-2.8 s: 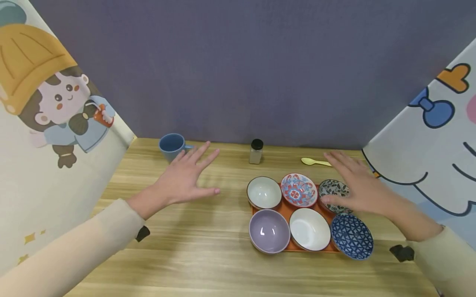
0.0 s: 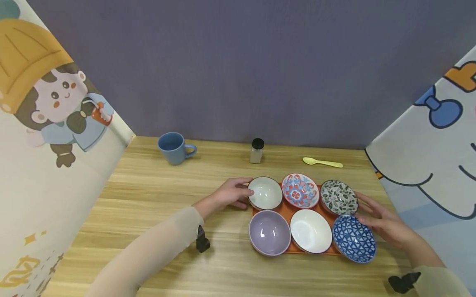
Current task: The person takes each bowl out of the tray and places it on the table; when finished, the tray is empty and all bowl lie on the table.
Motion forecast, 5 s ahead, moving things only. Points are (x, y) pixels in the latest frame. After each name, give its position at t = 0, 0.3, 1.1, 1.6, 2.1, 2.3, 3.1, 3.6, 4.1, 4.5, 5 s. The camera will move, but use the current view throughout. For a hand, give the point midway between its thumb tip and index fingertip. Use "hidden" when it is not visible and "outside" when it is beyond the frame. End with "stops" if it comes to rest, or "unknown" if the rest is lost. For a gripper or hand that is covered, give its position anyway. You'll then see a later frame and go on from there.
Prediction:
small off-white bowl with brown rim: (265, 194) (265, 193) (265, 193) (258, 185) (234, 180) (220, 179) (173, 189) (148, 191) (137, 187) stops
red and blue floral bowl: (300, 191) (300, 191) (300, 191) (296, 190) (293, 190) (293, 190) (281, 190) stops
black and white leaf-patterned bowl: (339, 198) (339, 198) (339, 197) (334, 198) (331, 198) (332, 198) (320, 196) (315, 194) stops
left hand: (255, 187) (254, 186) (253, 186) (246, 180) (221, 175) (206, 175) (156, 187) (130, 191) (118, 190) stops
right hand: (361, 205) (361, 205) (359, 206) (357, 205) (353, 200) (352, 200) (345, 201) (343, 201) (346, 204) stops

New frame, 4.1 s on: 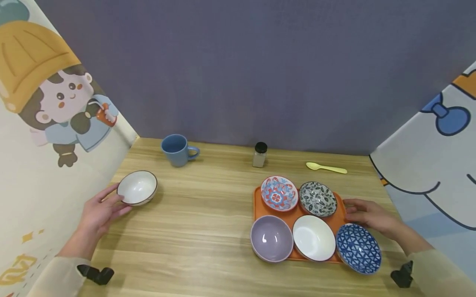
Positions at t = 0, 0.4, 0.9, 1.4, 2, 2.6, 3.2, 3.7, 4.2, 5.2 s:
left hand: (121, 190) (119, 190) (119, 191) (117, 186) (168, 157) (245, 175) (265, 187) (269, 189) (271, 187) (265, 180)

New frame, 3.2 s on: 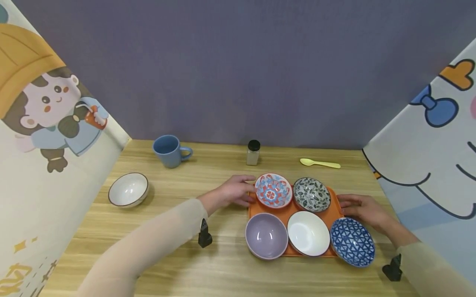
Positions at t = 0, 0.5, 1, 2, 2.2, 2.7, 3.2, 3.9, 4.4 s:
red and blue floral bowl: (274, 191) (274, 191) (275, 192) (272, 183) (262, 174) (231, 165) (202, 171) (182, 186) (179, 189)
left hand: (259, 185) (264, 187) (265, 185) (259, 178) (248, 170) (216, 164) (186, 170) (164, 187) (162, 190)

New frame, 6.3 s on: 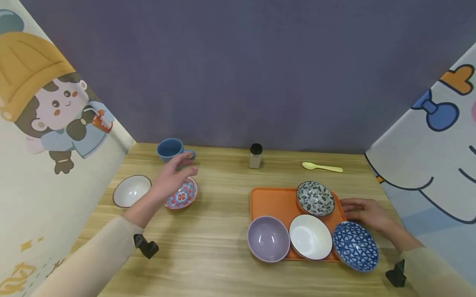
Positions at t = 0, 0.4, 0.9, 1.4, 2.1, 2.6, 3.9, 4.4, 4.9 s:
black and white leaf-patterned bowl: (315, 199) (315, 199) (315, 199) (315, 199) (315, 199) (315, 199) (313, 178) (284, 175) (251, 176)
left hand: (195, 160) (243, 160) (291, 183) (302, 190) (304, 193) (306, 196) (298, 172) (269, 170) (236, 175)

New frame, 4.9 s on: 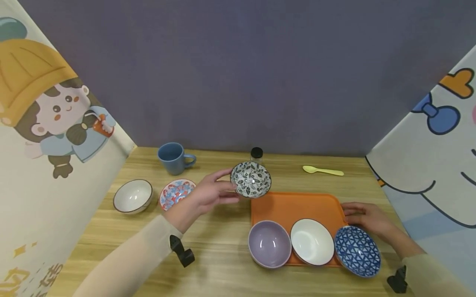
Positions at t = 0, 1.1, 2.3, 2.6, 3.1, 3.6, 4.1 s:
black and white leaf-patterned bowl: (251, 180) (230, 196) stops
left hand: (236, 178) (218, 200) (214, 208) (217, 216) (239, 230) (254, 237) (257, 240)

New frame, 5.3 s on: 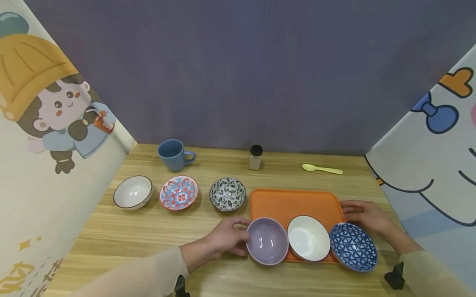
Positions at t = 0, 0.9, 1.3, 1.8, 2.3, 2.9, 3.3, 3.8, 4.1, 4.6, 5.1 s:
purple bowl: (267, 241) (250, 235) (223, 229) (182, 229) (155, 230) (129, 235) (124, 237) stops
left hand: (253, 236) (234, 230) (206, 226) (164, 231) (136, 237) (109, 245) (106, 246) (99, 246) (103, 241) (100, 223) (133, 175)

